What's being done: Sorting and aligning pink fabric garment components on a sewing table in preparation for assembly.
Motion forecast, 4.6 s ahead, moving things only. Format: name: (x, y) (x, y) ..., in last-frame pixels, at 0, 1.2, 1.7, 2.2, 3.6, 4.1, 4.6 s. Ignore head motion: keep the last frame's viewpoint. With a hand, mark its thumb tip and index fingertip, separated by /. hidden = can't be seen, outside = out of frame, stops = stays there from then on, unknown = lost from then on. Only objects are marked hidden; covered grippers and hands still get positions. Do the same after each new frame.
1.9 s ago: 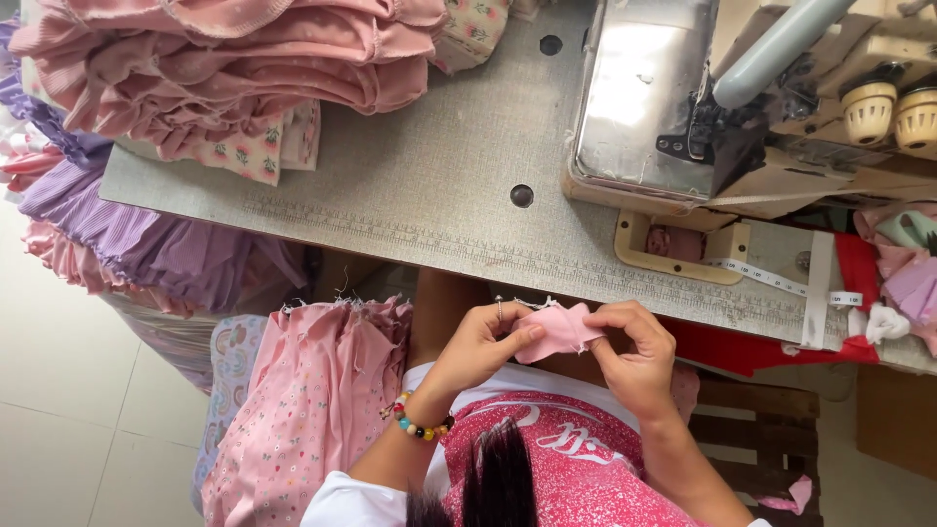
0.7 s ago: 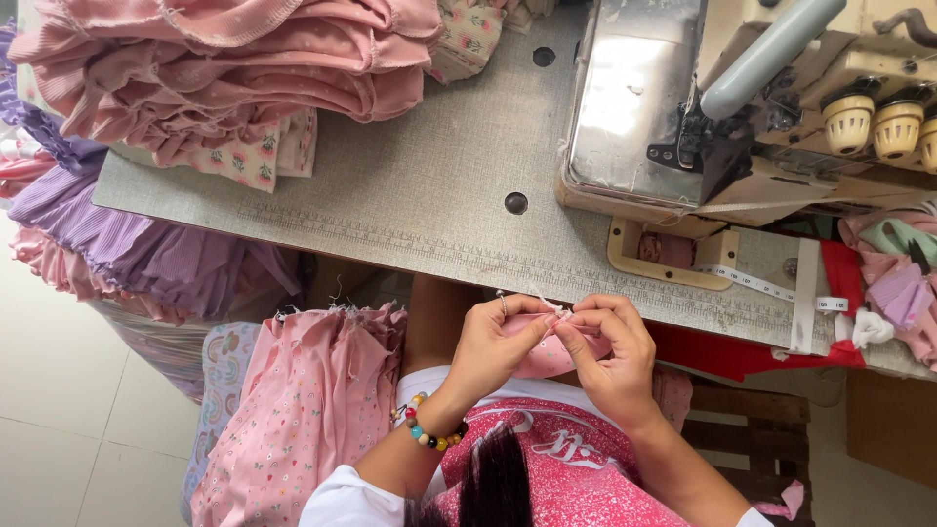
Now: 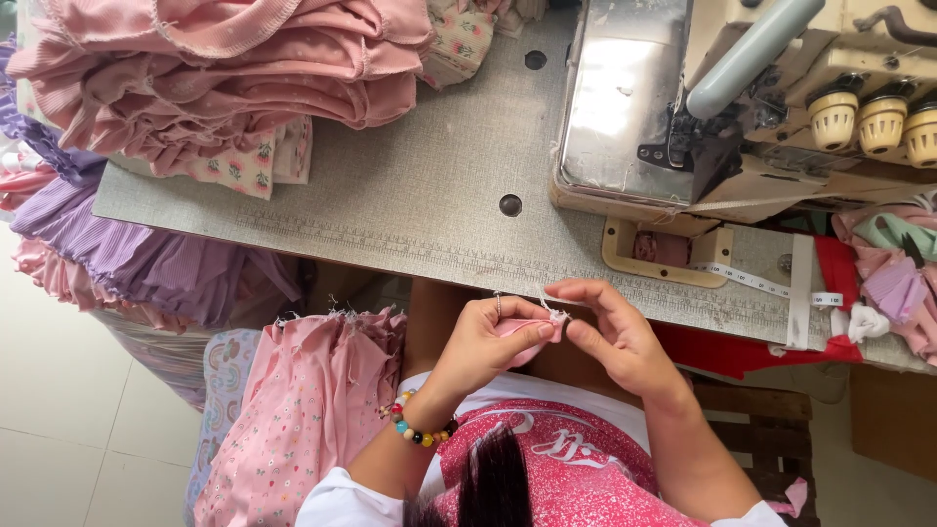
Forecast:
pink fabric neckband loop: (530, 334) (538, 321) (599, 307) (528, 298) (515, 395) (471, 404) (474, 394)
pink floral garment piece: (303, 417) (303, 417) (303, 417) (303, 417) (245, 474) (330, 423) (304, 433)
left hand: (554, 331)/(554, 322) (546, 318)/(547, 298) (573, 343)/(592, 370) (491, 310)/(485, 288) (313, 338)/(324, 345) (450, 405)/(452, 386) (413, 387)/(413, 380)
right hand: (565, 331)/(557, 295) (555, 302)/(549, 296) (619, 233)/(616, 235) (578, 288)/(573, 284) (506, 399)/(498, 398) (457, 404)/(451, 402) (471, 391)/(470, 394)

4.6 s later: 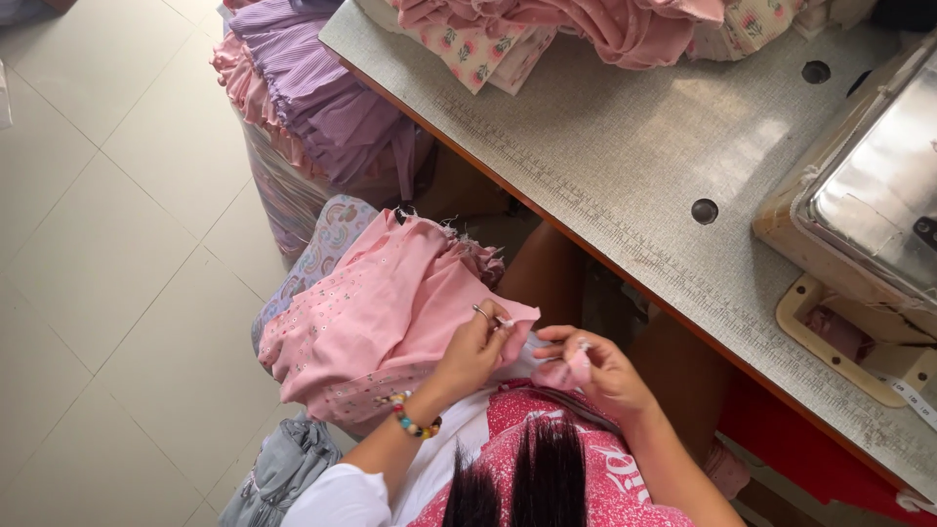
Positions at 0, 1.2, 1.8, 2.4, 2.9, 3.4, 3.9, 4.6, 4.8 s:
pink fabric neckband loop: (568, 369) hidden (520, 366) (806, 399) (770, 337) (726, 315) (695, 301) (687, 272) (681, 254)
pink floral garment piece: (410, 319) (389, 342) hidden (765, 241) (745, 225) (756, 210) (758, 219) (747, 201) (737, 198)
left hand: (505, 332)/(507, 325) (436, 260)/(437, 259) (620, 111)/(576, 137) (645, 186)/(618, 192) (647, 243)/(656, 207) (690, 317)/(697, 276) (686, 304)/(689, 299) (676, 272)/(675, 269) (666, 249)/(660, 245)
right hand: (569, 365)/(562, 367) (443, 318)/(439, 312) (519, 350)/(518, 340) (786, 389)/(818, 404) (774, 330)/(764, 327) (766, 297)/(761, 291) (721, 318)/(713, 318) (702, 289)/(701, 286) (696, 272)/(696, 266)

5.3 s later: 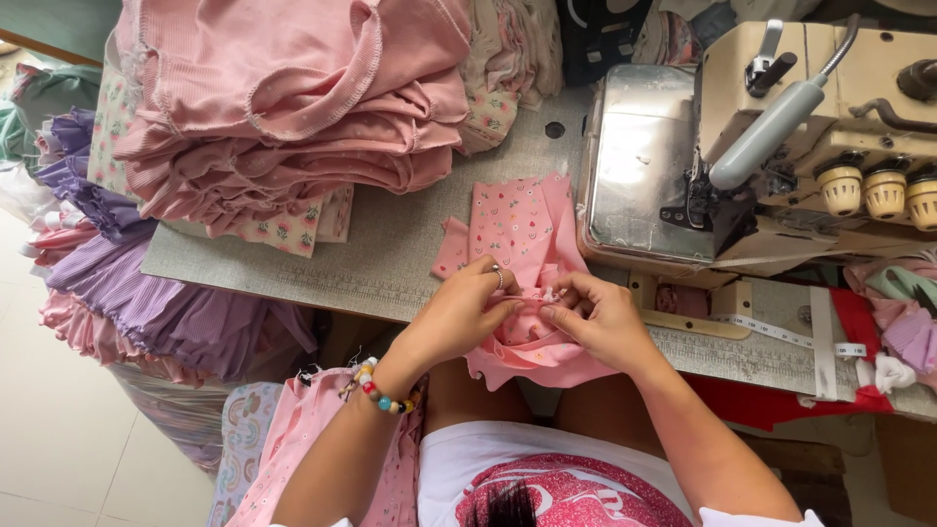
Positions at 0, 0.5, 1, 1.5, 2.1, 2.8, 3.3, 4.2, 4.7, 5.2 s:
pink fabric neckband loop: (530, 300) (536, 306) (527, 310) (573, 314) (650, 285) (689, 263) (687, 246) (683, 239) (677, 228) (665, 220)
pink floral garment piece: (520, 271) (521, 269) (521, 270) (534, 273) (574, 305) (565, 270) (562, 233) (567, 209) (573, 201) (608, 227)
left hand: (514, 306)/(511, 302) (524, 320)/(520, 318) (519, 321)/(515, 319) (558, 317)/(547, 319) (637, 276)/(621, 278) (665, 233)/(674, 222) (685, 218)/(686, 196) (678, 203)/(682, 183) (683, 186)/(704, 157) (650, 178)/(630, 179)
right hand: (548, 310)/(546, 293) (546, 316)/(535, 295) (545, 316)/(543, 309) (589, 322)/(590, 323) (652, 302)/(662, 295) (690, 270)/(708, 261) (693, 251)/(726, 238) (700, 233)/(741, 221) (700, 228)/(735, 220) (667, 255)/(688, 229)

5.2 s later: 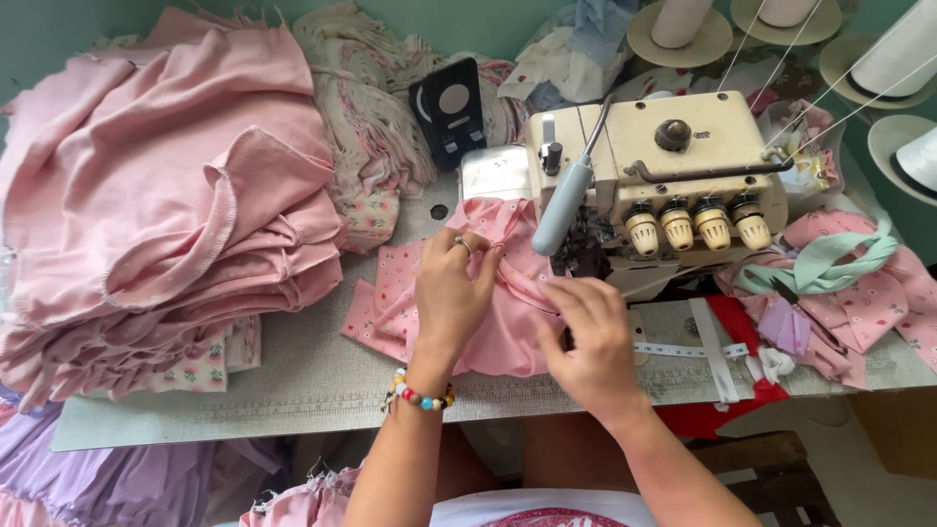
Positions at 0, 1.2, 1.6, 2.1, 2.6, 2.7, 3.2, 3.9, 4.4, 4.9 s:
pink fabric neckband loop: (521, 283) (528, 282) (540, 313) (540, 296) (524, 304) (519, 306) (507, 290) (492, 269) (491, 269) (532, 320)
pink floral garment piece: (476, 300) (476, 327) (450, 320) (445, 316) (457, 322) stops
left hand: (499, 250)/(485, 253) (510, 224)/(499, 209) (543, 283)/(521, 240) (518, 284)/(511, 247) (504, 293)/(495, 255) (499, 294)/(489, 256) (498, 295)/(470, 252) (493, 290)/(443, 235) (489, 288)/(438, 231) (520, 335)/(506, 277)
right hand: (531, 313)/(540, 287) (523, 344)/(537, 336) (527, 383)/(553, 383) (555, 337)/(565, 305) (531, 335)/(549, 316) (532, 334)/(546, 301) (527, 319)/(547, 297) (528, 299)/(534, 275) (538, 291)/(540, 260) (556, 382)/(540, 300)

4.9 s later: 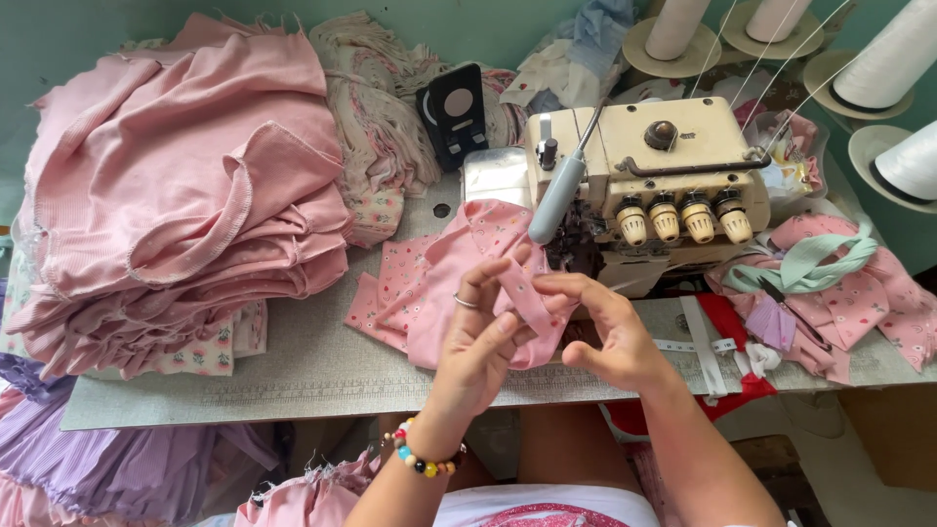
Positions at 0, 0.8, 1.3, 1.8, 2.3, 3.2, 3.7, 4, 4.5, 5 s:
pink fabric neckband loop: (527, 300) (555, 310) (557, 313) (556, 319) (554, 315) (557, 321) (546, 320) (553, 330) (558, 344) (565, 341)
pink floral garment piece: (447, 285) (447, 285) (447, 285) (447, 285) (447, 285) (469, 285) (463, 336) (487, 333) (500, 356) (508, 349)
left hand: (516, 312)/(504, 260) (528, 330)/(523, 305) (561, 332)/(559, 339) (560, 327)/(561, 333) (559, 327)/(566, 331) (497, 295)/(499, 273) (555, 458)/(531, 453) (500, 406)/(473, 388) (558, 453)/(558, 456) (569, 436)/(555, 429)
right hand: (549, 358)/(536, 283) (555, 370)/(557, 368) (555, 383)/(566, 374) (542, 386)/(558, 374) (537, 388)/(554, 373) (555, 398)/(561, 379) (555, 415)/(544, 365) (550, 408)/(554, 390) (542, 478)/(537, 438) (540, 469)/(564, 446)

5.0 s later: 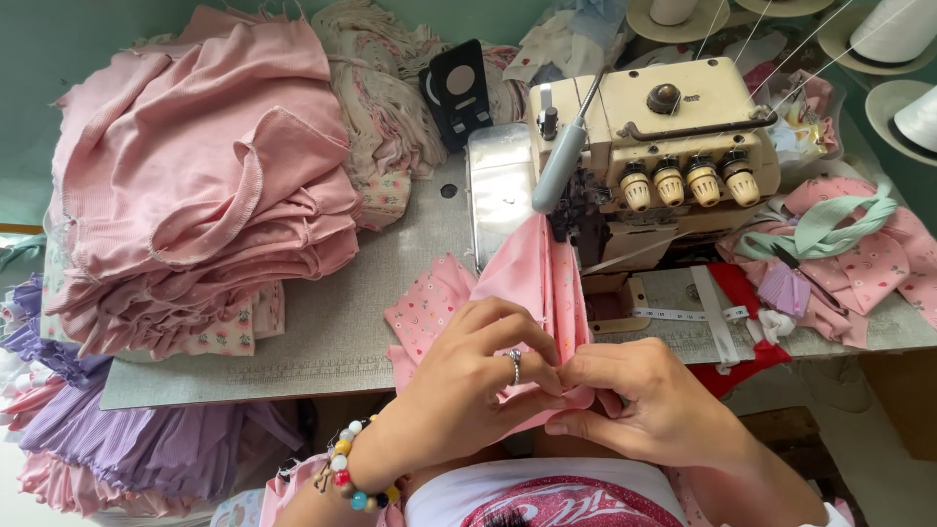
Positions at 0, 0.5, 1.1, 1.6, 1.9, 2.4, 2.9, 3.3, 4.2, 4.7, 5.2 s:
pink fabric neckband loop: (565, 305) (567, 303) (532, 299) (536, 301) (567, 282) (570, 283) (570, 283) (567, 275) (565, 276) (551, 243) (517, 242)
pink floral garment piece: (495, 293) (498, 291) (489, 313) (489, 308) (497, 328) (504, 324) (506, 319) (502, 308) (501, 301) (483, 272) (482, 273)
left hand: (570, 395)/(556, 388) (564, 389)/(548, 367) (489, 383)/(476, 378) (492, 375)/(486, 365) (525, 301)/(524, 301) (548, 300)/(525, 306) (538, 293)/(531, 289) (529, 284)/(527, 279) (519, 278)/(514, 276) (509, 228)/(497, 225) (487, 261)/(475, 268)
right hand: (543, 428)/(567, 406) (541, 427)/(558, 397) (552, 285)/(550, 288) (550, 288)/(539, 282) (574, 321)/(568, 325) (589, 329)/(588, 329) (591, 328)/(589, 331) (584, 325)/(582, 323) (578, 322)/(576, 322) (563, 267)/(564, 267) (537, 247)/(539, 240)

